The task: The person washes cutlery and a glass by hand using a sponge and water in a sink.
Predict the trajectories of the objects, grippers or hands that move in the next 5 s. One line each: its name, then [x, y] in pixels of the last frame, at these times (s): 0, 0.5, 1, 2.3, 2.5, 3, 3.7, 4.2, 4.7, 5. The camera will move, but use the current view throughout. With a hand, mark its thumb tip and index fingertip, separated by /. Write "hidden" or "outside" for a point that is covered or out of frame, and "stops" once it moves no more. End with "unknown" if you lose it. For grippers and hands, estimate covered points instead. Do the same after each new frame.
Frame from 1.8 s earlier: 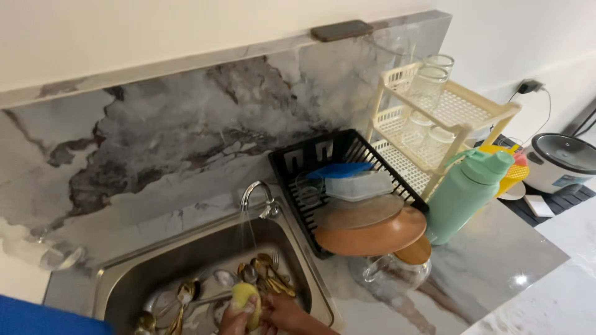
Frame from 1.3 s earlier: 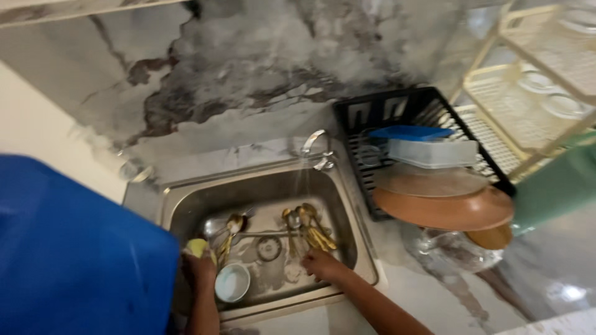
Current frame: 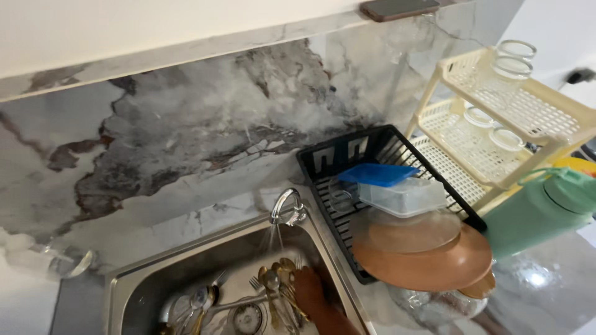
clear drinking glass: [342, 199] [342, 199] [342, 199] [325, 194] [293, 237] [276, 251] [286, 255] stops
bunch of gold and silver cutlery: [279, 288] [281, 291] [301, 305] stops
right hand: [297, 282]/[296, 285] [292, 287]/[298, 278] [279, 225]/[264, 224] [337, 216]/[339, 217] [306, 249]/[310, 255] [283, 235]/[280, 236] [276, 282]/[273, 268] [285, 272]/[275, 271] [287, 274]/[276, 276] [278, 286]/[273, 257]

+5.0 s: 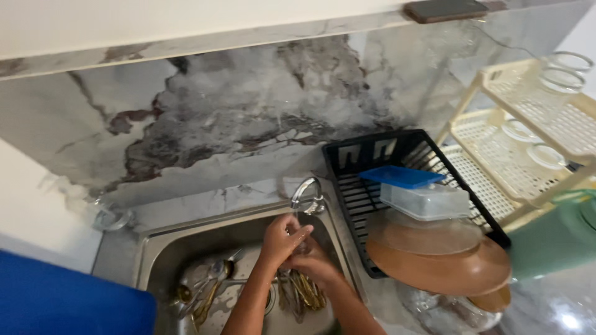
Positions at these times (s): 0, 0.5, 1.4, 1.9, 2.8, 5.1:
clear drinking glass: [298, 242] [297, 220] [301, 237] [297, 233] [299, 237] [307, 196]
left hand: [311, 232]/[298, 238] [310, 231]/[290, 202] [314, 238]/[294, 216] [309, 233]/[289, 218] [282, 220]/[291, 227] [204, 242]/[202, 254]
right hand: [285, 267]/[284, 240] [290, 254]/[302, 229] outside/[311, 334] outside/[309, 325] [304, 291]/[301, 293] [283, 281]/[297, 279]

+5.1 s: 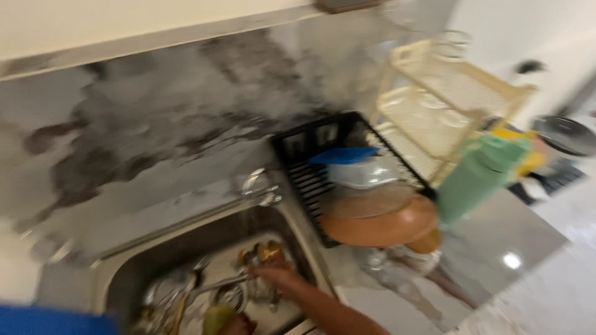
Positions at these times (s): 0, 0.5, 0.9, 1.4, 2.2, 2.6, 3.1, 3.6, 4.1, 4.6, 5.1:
clear drinking glass: [258, 189] [241, 215] [244, 202] [246, 211] [247, 224] [250, 243] [254, 240] [254, 242] [262, 246] [269, 240] [263, 227]
left hand: [158, 252]/[159, 265] [259, 325]/[252, 329] [261, 323]/[252, 327] [259, 328]/[252, 331] [255, 331]/outside [254, 328]/[249, 333] [254, 323]/[251, 329] [238, 260]/[242, 262] [268, 218]/[273, 224] [258, 242]/[261, 239] outside
right hand: [247, 274]/[261, 269] [226, 227]/[265, 179] [233, 224]/[247, 185] [238, 233]/[250, 200] [241, 246]/[249, 205] [239, 263]/[272, 208] [240, 250]/[265, 224] [243, 236]/[258, 221] [260, 218]/[250, 242] [272, 219]/[254, 237] [282, 209]/[262, 226]

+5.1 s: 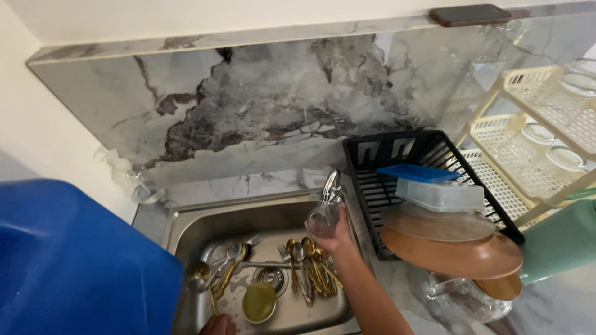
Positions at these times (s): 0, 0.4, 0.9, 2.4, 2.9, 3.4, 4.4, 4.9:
clear drinking glass: [322, 221] [330, 218] [319, 246] [316, 207] [316, 210] [318, 217] stops
left hand: [234, 320]/[234, 324] [235, 324]/[235, 328] [235, 324]/[234, 331] [231, 324]/[231, 329] [230, 325]/[229, 334] stops
right hand: [345, 209]/[321, 220] [352, 211]/[328, 222] [307, 254]/[334, 235] [306, 225]/[326, 183] [307, 230]/[327, 184] [309, 239]/[327, 183] stops

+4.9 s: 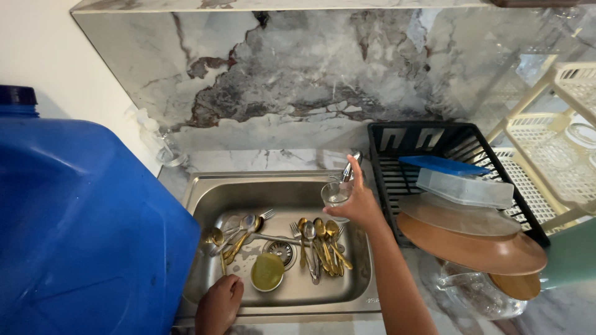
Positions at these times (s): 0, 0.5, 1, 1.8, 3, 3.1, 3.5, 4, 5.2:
right hand: [325, 217]/[350, 162] [325, 218]/[350, 162] [324, 217]/[350, 161] [324, 217]/[351, 161] [323, 216]/[351, 161] [324, 216]/[350, 162] [324, 216]/[350, 162] [324, 216]/[350, 162] [326, 212]/[382, 172]

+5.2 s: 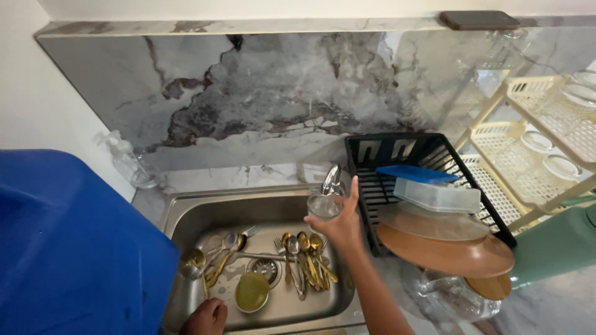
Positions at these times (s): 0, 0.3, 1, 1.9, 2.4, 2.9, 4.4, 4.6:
clear drinking glass: [325, 207] [322, 227] outside hidden hidden hidden outside outside
bunch of gold and silver cutlery: [306, 262] [306, 262] [306, 262] [306, 262] [306, 262] [302, 245] [312, 254] [316, 252]
left hand: [225, 308]/[227, 306] [227, 306]/[226, 307] [228, 309]/[228, 310] [230, 307]/[229, 308] [250, 298]/[247, 304] [276, 301]/[263, 287] [272, 300]/[265, 299] [262, 295]/[261, 293]
right hand: [308, 225]/[360, 182] [305, 249]/[354, 200] outside/[510, 330] unknown

